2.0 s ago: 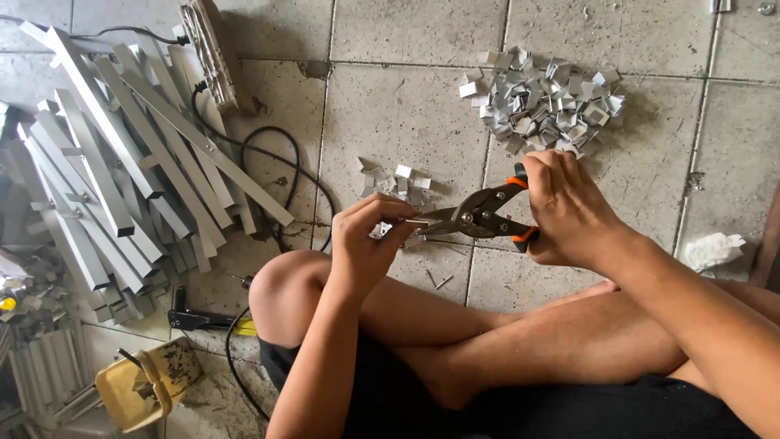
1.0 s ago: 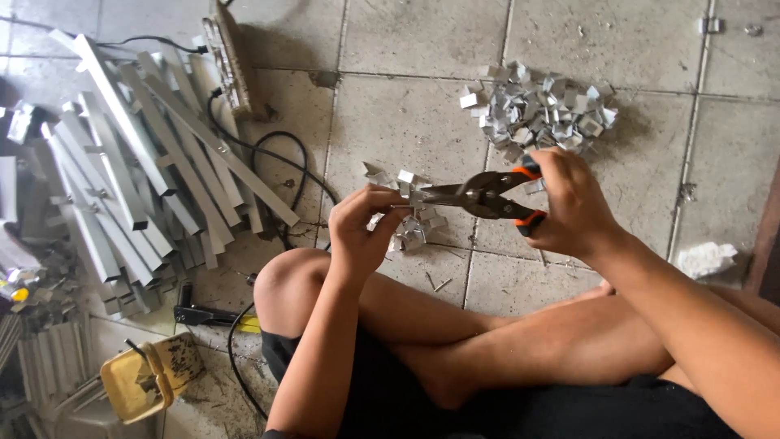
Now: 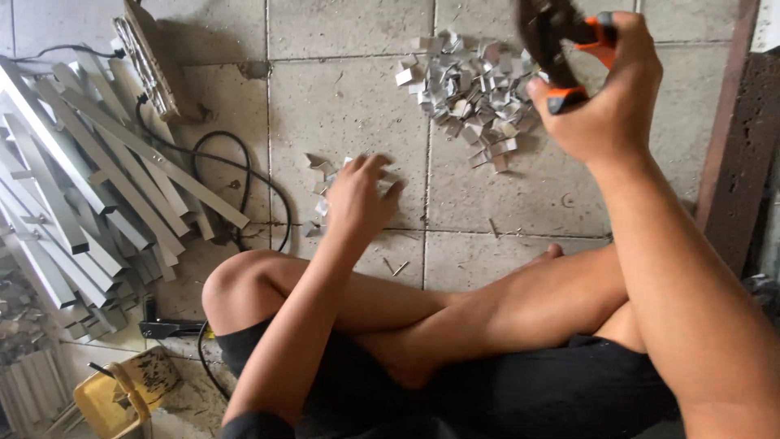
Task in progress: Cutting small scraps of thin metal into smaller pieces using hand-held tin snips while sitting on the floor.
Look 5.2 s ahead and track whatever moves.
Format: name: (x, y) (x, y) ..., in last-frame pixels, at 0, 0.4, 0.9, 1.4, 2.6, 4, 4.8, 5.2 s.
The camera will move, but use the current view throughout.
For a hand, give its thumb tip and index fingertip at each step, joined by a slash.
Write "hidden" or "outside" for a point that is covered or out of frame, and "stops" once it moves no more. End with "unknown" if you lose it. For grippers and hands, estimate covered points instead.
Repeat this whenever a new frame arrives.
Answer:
tin snips with orange and black handles: (555, 34) (565, 33) (477, 106) (472, 131) (463, 172) (470, 159) outside (520, 62)
small metal angle piece: hidden (431, 124) (381, 198) (384, 171) (377, 191) (387, 192) hidden hidden
small metal angle piece: hidden hidden hidden hidden hidden hidden (452, 96) (422, 163)
left hand: (398, 183)/(387, 159) (435, 130)/(436, 126) (398, 202)/(395, 192) (393, 186)/(378, 168) (386, 192)/(378, 181) (382, 196)/(377, 187) (456, 105)/(459, 92) (420, 174)/(417, 162)
right hand: (541, 75)/(585, 33) (561, 83)/(610, 37) (517, 126)/(540, 69) (495, 155)/(508, 83) (491, 149)/(501, 130) (494, 156)/(489, 129) (614, 23)/outside (527, 112)/(575, 43)

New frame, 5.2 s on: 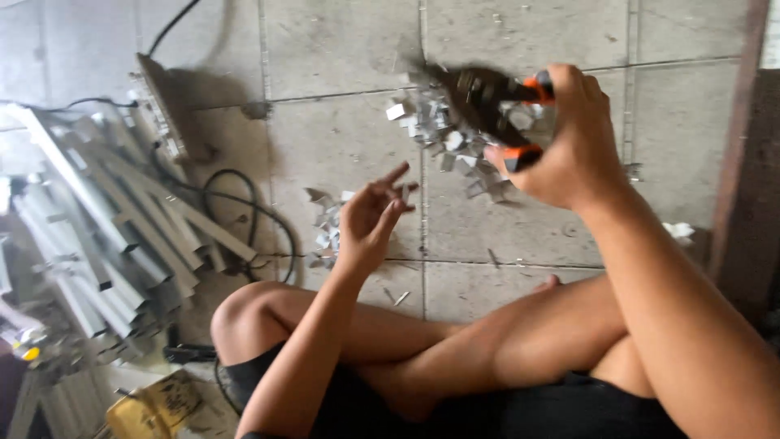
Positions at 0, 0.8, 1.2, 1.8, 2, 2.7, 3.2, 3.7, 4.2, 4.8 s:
tin snips with orange and black handles: (485, 100) (438, 195) (436, 182) (544, 54) (529, 59) (444, 188) (439, 198) (440, 205) (436, 211) (499, 87)
small metal angle piece: (402, 193) (345, 204) (339, 203) hidden hidden hidden hidden hidden hidden hidden
small metal angle piece: (396, 111) (396, 111) (396, 111) (396, 111) (392, 104) (326, 211) (293, 222) (291, 232) (297, 242) (333, 214)
left hand: (400, 203)/(397, 192) (342, 205)/(321, 212) (339, 207)/(320, 202) (394, 125)/(380, 105) (405, 111)/(394, 100) (349, 209)/(335, 184) (335, 214)/(320, 191) (337, 221)/(327, 221) (336, 227)/(329, 232) (351, 215)/(354, 202)
right hand: (497, 145)/(534, 83) (475, 211)/(460, 150) (466, 174)/(464, 157) (534, 97)/(565, 68) (528, 109)/(560, 76) (483, 210)/(475, 141) (489, 203)/(464, 150) (475, 206)/(459, 172) (470, 212)/(452, 175) (499, 122)/(533, 77)

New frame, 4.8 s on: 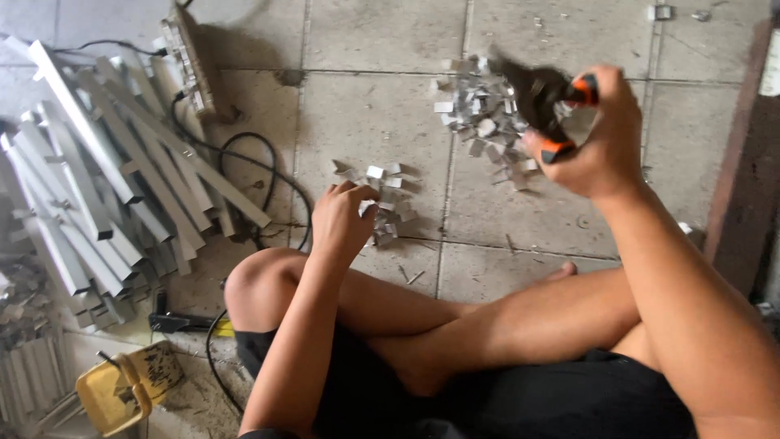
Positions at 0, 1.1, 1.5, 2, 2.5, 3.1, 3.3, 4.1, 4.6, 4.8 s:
tin snips with orange and black handles: (539, 98) (519, 111) (465, 179) (472, 189) (473, 174) (465, 202) (465, 202) (576, 91) (576, 87) (556, 93)
small metal angle piece: hidden (436, 202) (391, 210) (371, 190) (369, 177) (375, 200) (378, 199) hidden hidden hidden
small metal angle piece: hidden hidden hidden hidden hidden hidden hidden hidden (476, 194) (465, 206)
left hand: (373, 211)/(377, 198) (443, 193)/(445, 192) (395, 211)/(387, 194) (378, 193)/(358, 170) (369, 188)/(364, 172) (376, 199)/(370, 189) (376, 200)/(371, 192) (371, 215)/(376, 193) (480, 194)/(475, 186) (477, 201)/(474, 198)
right hand: (534, 130)/(574, 91) (526, 161)/(565, 101) (505, 203)/(499, 144) (508, 223)/(498, 153) (506, 209)/(499, 145) (520, 212)/(496, 170) (511, 213)/(490, 177) (552, 127)/(589, 78) (563, 123)/(602, 82) (549, 127)/(577, 89)

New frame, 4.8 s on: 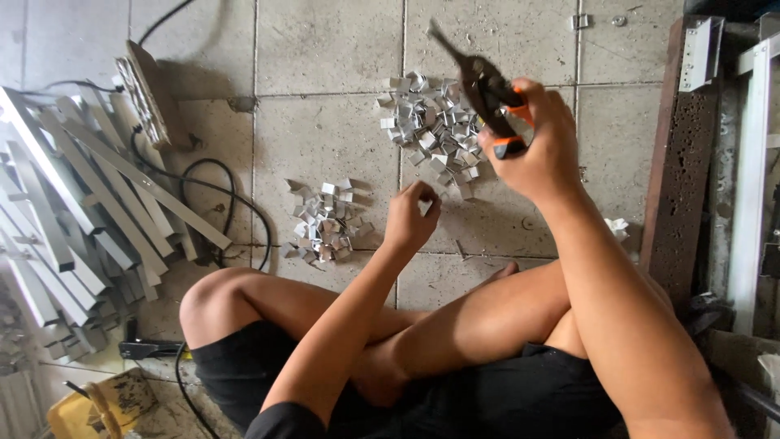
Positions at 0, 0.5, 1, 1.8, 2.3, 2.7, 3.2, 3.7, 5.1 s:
tin snips with orange and black handles: (486, 93) (413, 189) (416, 196) (417, 201) (437, 136) (487, 98) (413, 131) (390, 212) (397, 209)
small metal angle piece: (425, 206) (348, 210) (334, 203) (315, 208) hidden hidden hidden hidden hidden
small metal angle piece: hidden hidden hidden hidden hidden hidden (384, 232) (310, 222) (326, 224)
left hand: (437, 201)/(433, 198) (347, 215)/(347, 214) (336, 212)/(332, 211) (314, 212)/(299, 199) (322, 224)/(311, 205) (442, 202)/(439, 182) (390, 238)/(384, 224) (317, 226)/(300, 229) (325, 230)/(323, 235)
right hand: (485, 125)/(502, 88) (437, 215)/(428, 160) (448, 216)/(426, 167) (445, 223)/(424, 173) (448, 171)/(463, 142) (486, 114)/(517, 79) (449, 175)/(457, 117) (420, 236)/(411, 177) (421, 204)/(407, 170)

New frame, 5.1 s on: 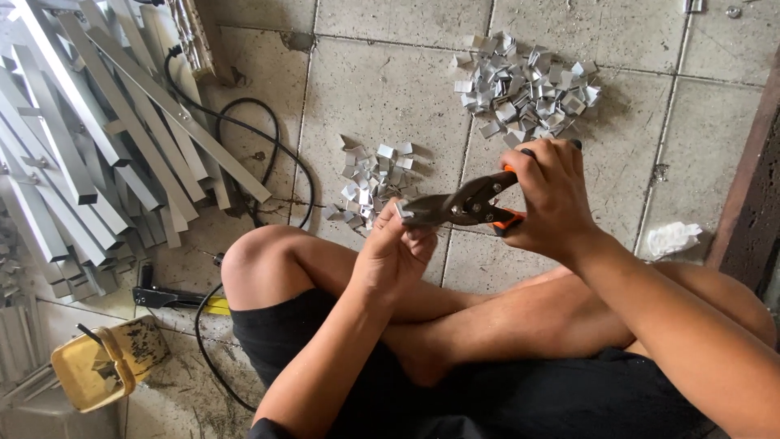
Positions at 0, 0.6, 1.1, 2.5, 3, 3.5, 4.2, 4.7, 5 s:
tin snips with orange and black handles: (475, 202) (483, 195) (669, 91) (474, 190) (477, 196) (474, 204) (474, 213) (554, 113) (656, 73)
small metal angle piece: hidden hidden hidden (399, 188) (391, 205) (390, 210) (393, 227) hidden hidden
left hand: (403, 216)/(399, 221) (407, 212)/(399, 213) (396, 210)/(378, 180) (398, 195)/(387, 187) (391, 207)/(384, 199) (388, 209)/(379, 205) (395, 225)/(382, 225) (385, 219)/(378, 192) (453, 175)/(446, 161)
right hand: (500, 200)/(500, 163) (512, 173)/(519, 170) (622, 121)/(693, 89) (495, 216)/(494, 178) (504, 202)/(494, 177) (494, 213)/(484, 175) (501, 218)/(489, 192) (537, 144)/(568, 120) (601, 126)/(657, 89)

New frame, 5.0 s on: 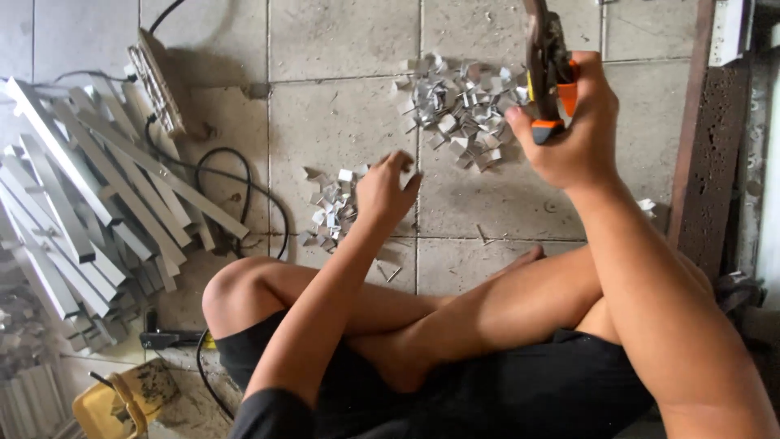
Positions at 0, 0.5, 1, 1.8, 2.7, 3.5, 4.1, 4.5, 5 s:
tin snips with orange and black handles: (546, 59) (528, 73) (449, 170) (436, 169) (450, 173) (456, 166) (453, 178) (466, 156) (433, 171)
small metal angle piece: hidden (417, 166) (356, 191) (352, 176) (353, 188) (355, 198) (356, 194) (345, 188) (335, 190)
left hand: (415, 177)/(407, 166) (430, 164)/(428, 157) (356, 195)/(357, 182) (354, 184)/(356, 176) (355, 199)/(359, 181) (356, 208)/(361, 191) (357, 205)/(354, 184) (343, 197)/(342, 182) (337, 195)/(308, 177)
right hand: (515, 111)/(549, 72) (512, 123)/(550, 83) (470, 201)/(470, 151) (457, 160)/(462, 138) (486, 146)/(491, 134) (479, 146)/(489, 143) (462, 170)/(478, 137) (476, 164)/(474, 135) (452, 182)/(436, 143)

